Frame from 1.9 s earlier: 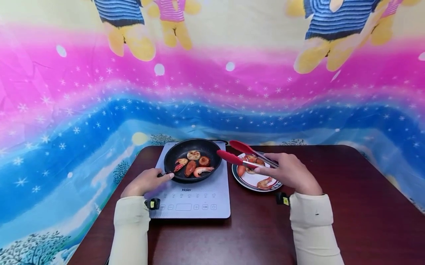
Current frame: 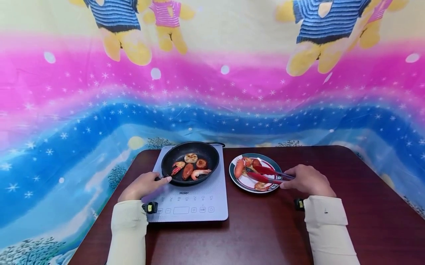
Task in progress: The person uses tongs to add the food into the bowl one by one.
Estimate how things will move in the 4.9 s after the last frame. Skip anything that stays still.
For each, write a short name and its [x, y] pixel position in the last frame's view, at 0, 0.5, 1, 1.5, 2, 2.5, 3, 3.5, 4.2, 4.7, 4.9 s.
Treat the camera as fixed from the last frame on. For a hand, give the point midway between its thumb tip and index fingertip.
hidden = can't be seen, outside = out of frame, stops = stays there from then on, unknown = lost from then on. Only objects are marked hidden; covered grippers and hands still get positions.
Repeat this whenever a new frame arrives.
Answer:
red-tipped metal tongs: [269, 174] [269, 173] [265, 167] [250, 160] [228, 161] [225, 164] [229, 163] [252, 153] [263, 158] [269, 162] [271, 165]
zucchini slice: [251, 170] [249, 166] [244, 158] [230, 149] [208, 150] [207, 154] [209, 159] stops
right hand: [285, 183] [285, 180] [279, 172] [264, 166] [243, 169] [239, 172] [242, 171] [263, 161] [278, 165] [284, 169] [285, 172]

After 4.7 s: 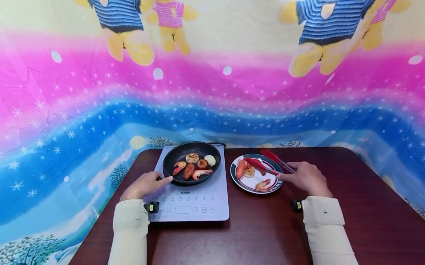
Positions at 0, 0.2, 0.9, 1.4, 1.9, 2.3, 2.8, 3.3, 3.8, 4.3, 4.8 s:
red-tipped metal tongs: [270, 163] [272, 166] [273, 169] [273, 167] [260, 161] [244, 158] [224, 159] [226, 159] [248, 147] [258, 150] [263, 153]
small dark red sausage: [261, 170] [261, 170] [259, 166] [258, 162] [241, 155] [225, 151] [206, 151] [206, 156] stops
right hand: [285, 170] [286, 173] [288, 177] [287, 173] [272, 167] [256, 165] [236, 166] [239, 167] [259, 156] [274, 159] [277, 162]

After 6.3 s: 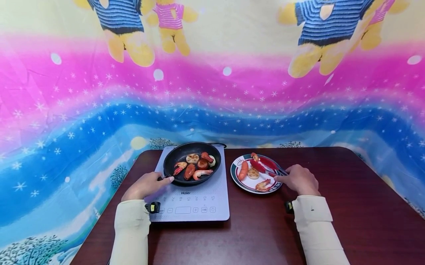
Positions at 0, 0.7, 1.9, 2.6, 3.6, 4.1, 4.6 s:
red-tipped metal tongs: [269, 168] [273, 169] [260, 159] [231, 170] [231, 167] [251, 162] [274, 175]
curled shrimp: [255, 158] [252, 159] [234, 148] [202, 165] [206, 170] stops
right hand: [285, 177] [287, 178] [273, 166] [245, 177] [246, 175] [266, 171] [291, 183]

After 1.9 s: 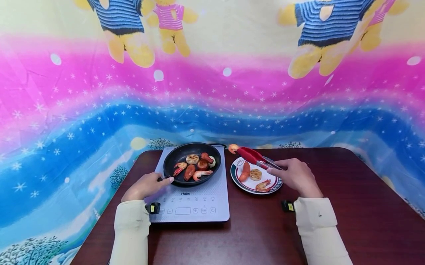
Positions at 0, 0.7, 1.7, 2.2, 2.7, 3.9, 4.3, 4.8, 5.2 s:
red-tipped metal tongs: [260, 160] [231, 170] [231, 167] [251, 163] [274, 175] [270, 178] [272, 176] [263, 164] [236, 164]
curled shrimp: [234, 149] [202, 165] [205, 171] stops
lotus root slice: [256, 174] [256, 174] [256, 174] [256, 174] [256, 174] [256, 174] [256, 172] [242, 156] [215, 157]
right hand: [273, 167] [245, 177] [246, 175] [266, 171] [291, 183] [286, 186] [289, 184] [278, 171] [251, 171]

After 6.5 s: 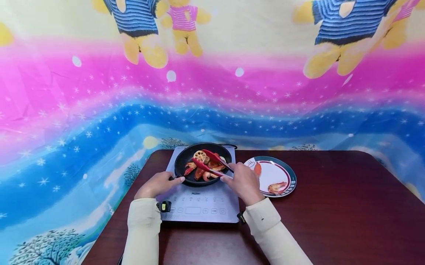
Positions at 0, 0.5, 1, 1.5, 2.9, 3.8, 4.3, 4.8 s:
red-tipped metal tongs: [214, 164] [214, 161] [215, 161] [261, 156] [269, 176] [275, 173] stops
right hand: [227, 172] [226, 169] [230, 167] [275, 163] [286, 185] [292, 182] stops

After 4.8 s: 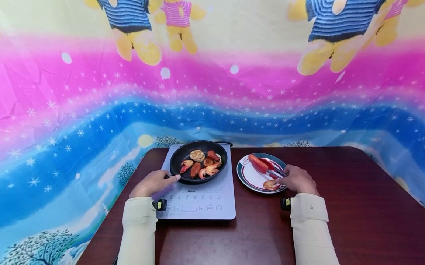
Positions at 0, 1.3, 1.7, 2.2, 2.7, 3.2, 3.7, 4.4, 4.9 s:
red-tipped metal tongs: [270, 169] [220, 164] [217, 165] [214, 164] [214, 164] [212, 168] [214, 167] [243, 159] [282, 171]
large orange-pink sausage: [258, 163] [203, 156] [200, 159] [198, 161] [196, 160] stops
right hand: [284, 179] [233, 174] [227, 175] [227, 175] [227, 176] [227, 177] [228, 178] [259, 170] [298, 181]

